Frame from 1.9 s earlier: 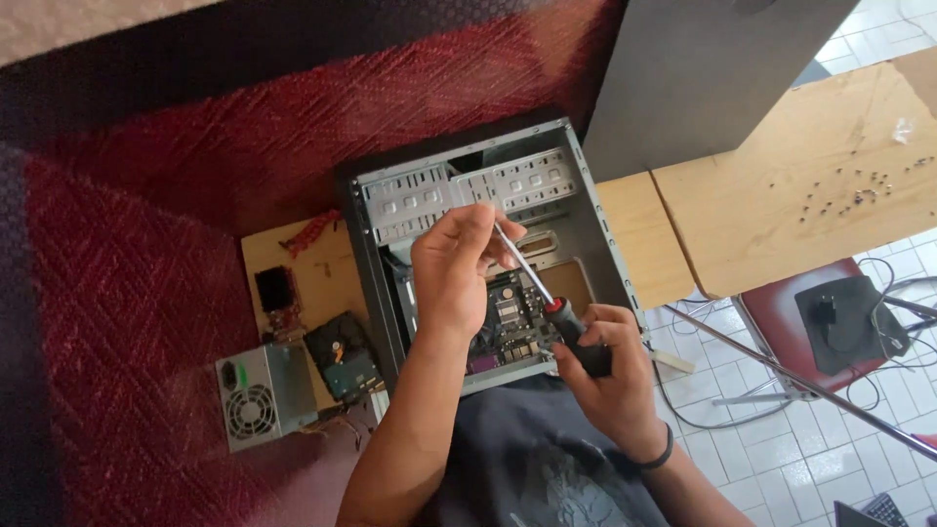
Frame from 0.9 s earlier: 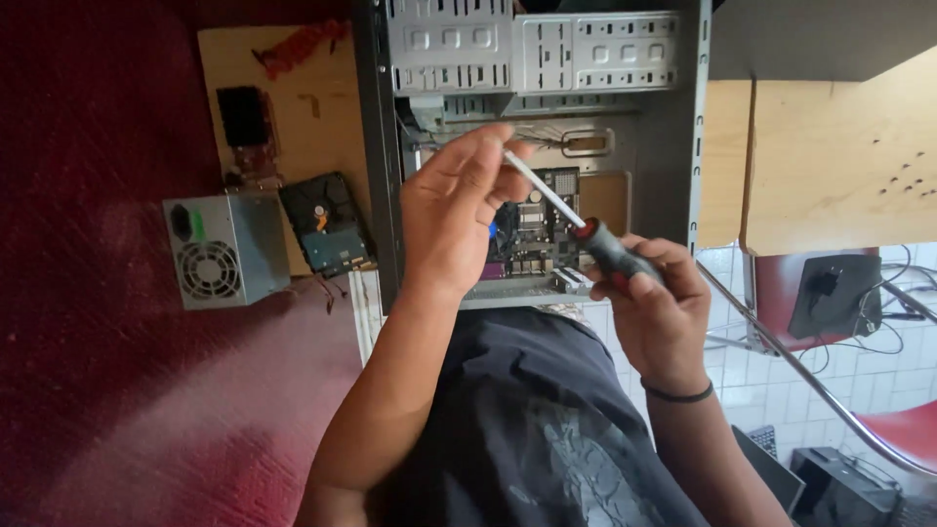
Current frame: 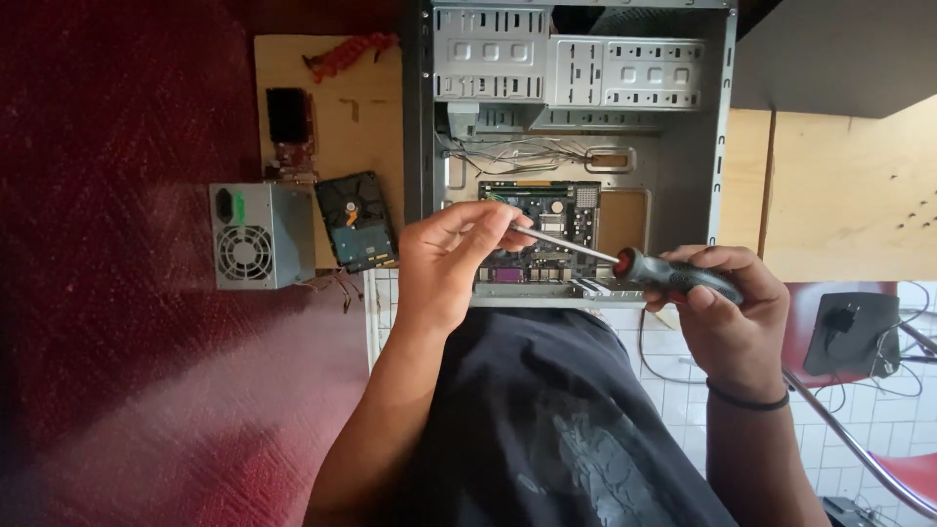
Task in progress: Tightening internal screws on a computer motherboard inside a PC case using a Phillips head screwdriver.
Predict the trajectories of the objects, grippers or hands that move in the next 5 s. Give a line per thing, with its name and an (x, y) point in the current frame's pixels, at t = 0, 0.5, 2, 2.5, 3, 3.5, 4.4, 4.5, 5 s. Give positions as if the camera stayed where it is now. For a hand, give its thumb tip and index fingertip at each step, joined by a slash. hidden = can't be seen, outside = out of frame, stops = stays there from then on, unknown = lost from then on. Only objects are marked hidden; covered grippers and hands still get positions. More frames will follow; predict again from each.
black and red handled screwdriver: (635, 266) (611, 276) (540, 278) (522, 270) (522, 271) (592, 296) (628, 308) (631, 311) (648, 309)
small metal screw: hidden hidden hidden hidden hidden hidden (463, 275) (464, 276) (481, 268)
left hand: (504, 219)/(518, 213) (482, 240)/(492, 231) (428, 229)/(403, 204) (423, 226)/(402, 201) (422, 225)/(399, 196) (419, 254)/(428, 248) (449, 273)/(466, 264) (452, 275)/(469, 269) (467, 266)/(482, 259)
right hand: (693, 298)/(696, 267) (665, 303)/(664, 276) (554, 295)/(571, 276) (531, 286)/(545, 268) (536, 287)/(550, 269) (629, 311)/(656, 291) (691, 347)/(731, 314) (694, 352)/(733, 319) (711, 355)/(760, 326)

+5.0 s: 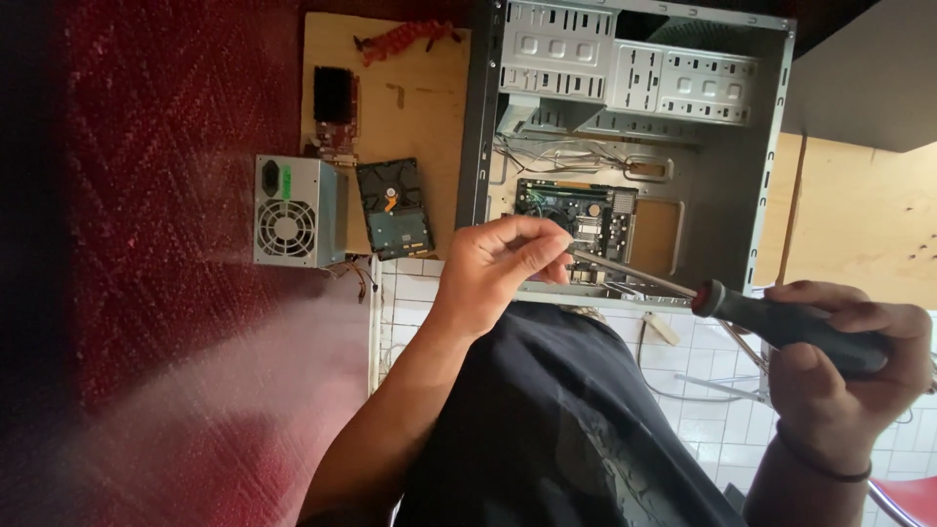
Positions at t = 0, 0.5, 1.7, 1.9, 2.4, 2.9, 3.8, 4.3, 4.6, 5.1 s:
black and red handled screwdriver: (726, 303) (716, 291) (723, 276) (723, 275) (719, 277) (709, 279) (600, 280) (577, 275) (574, 274) (567, 275)
small metal screw: (571, 250) (556, 240) (583, 219) (586, 218) (577, 223) (564, 229) hidden hidden hidden hidden
left hand: (560, 247)/(569, 242) (508, 230)/(561, 232) (571, 218)/(579, 204) (574, 217)/(579, 203) (566, 224)/(571, 209) (553, 233)/(558, 216) (490, 217)/(475, 199) stops
right hand: (799, 349)/(844, 324) (794, 333)/(821, 300) (797, 319)/(833, 294) (795, 318)/(832, 294) (796, 322)/(832, 293) (783, 324)/(817, 295) (611, 296)/(628, 279) (587, 290)/(600, 274) (580, 288)/(593, 273) (574, 288)/(585, 274)

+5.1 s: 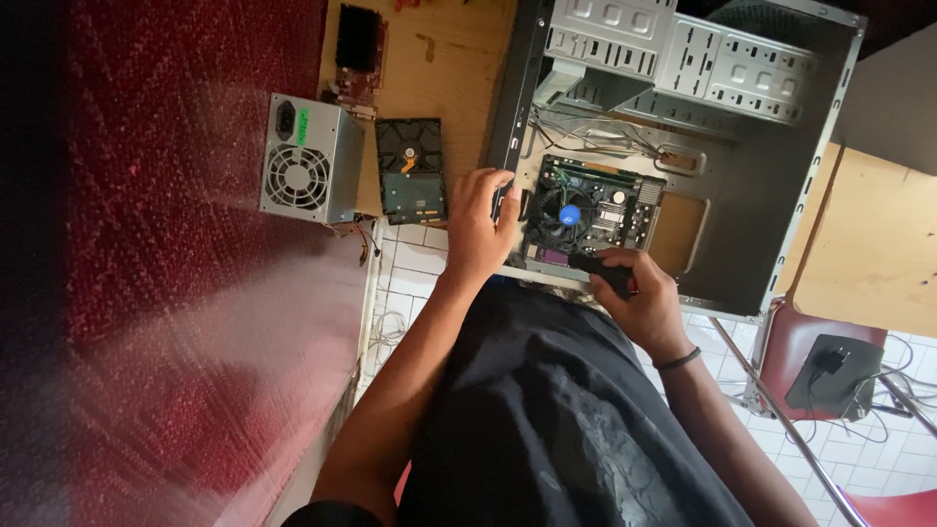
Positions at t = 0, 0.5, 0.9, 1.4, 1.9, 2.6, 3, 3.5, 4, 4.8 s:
black and red handled screwdriver: (589, 263) (587, 263) (585, 263) (582, 261) (582, 261) (570, 258) (571, 258) (565, 258) (560, 256) (555, 255)
right hand: (593, 278)/(607, 265) (590, 278)/(606, 266) (588, 278)/(605, 264) (585, 277)/(601, 262) (585, 275)/(600, 262) (567, 271)/(583, 257) (576, 274)/(590, 258) (565, 277)/(583, 254) (556, 281)/(573, 252) (546, 280)/(567, 245)

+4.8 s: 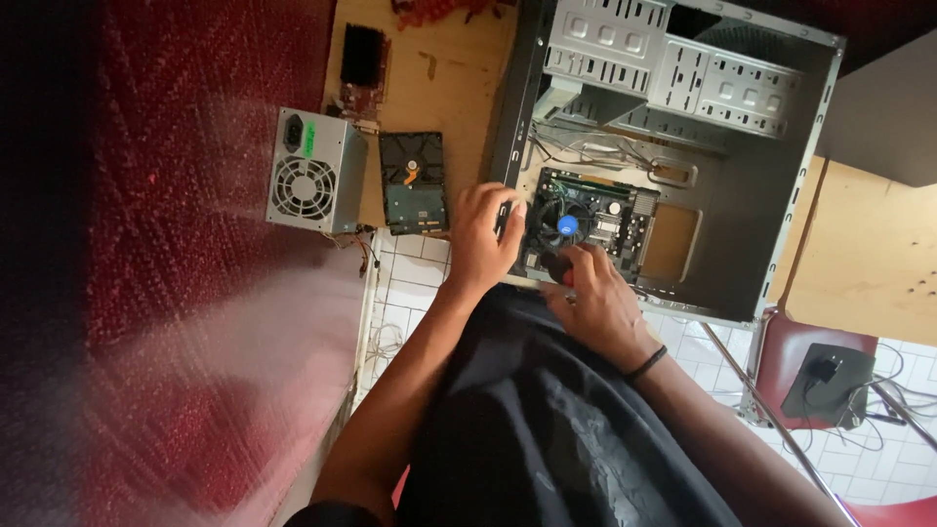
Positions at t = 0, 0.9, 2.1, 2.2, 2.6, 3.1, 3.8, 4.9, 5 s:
black and red handled screwdriver: (553, 262) (562, 265) (561, 269) (562, 271) (561, 269) (554, 272) (554, 260) (676, 283) (694, 285)
left hand: (521, 206)/(517, 197) (521, 206)/(520, 199) (520, 208)/(519, 202) (519, 207)/(518, 203) (518, 206)/(518, 203) (520, 207)/(519, 204) (519, 207)/(518, 203) (549, 212)/(557, 207) (555, 205)/(572, 210)
right hand: (546, 287)/(565, 252) (563, 282)/(571, 256) (564, 289)/(569, 264) (564, 290)/(569, 264) (564, 289)/(568, 265) (550, 286)/(552, 273) (556, 280)/(563, 258) (721, 319)/(737, 292) (751, 326)/(770, 300)

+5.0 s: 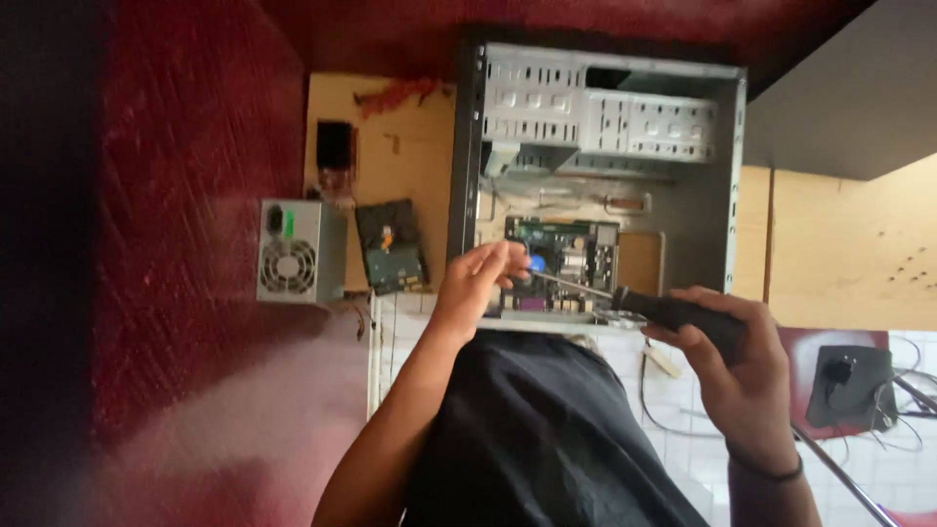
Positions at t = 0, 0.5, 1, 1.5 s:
black and red handled screwdriver: (632, 302) (644, 298) (635, 299) (608, 304)
right hand: (687, 332)/(700, 306) (708, 333)/(725, 307) (700, 338)/(718, 308) (650, 353)/(681, 329)

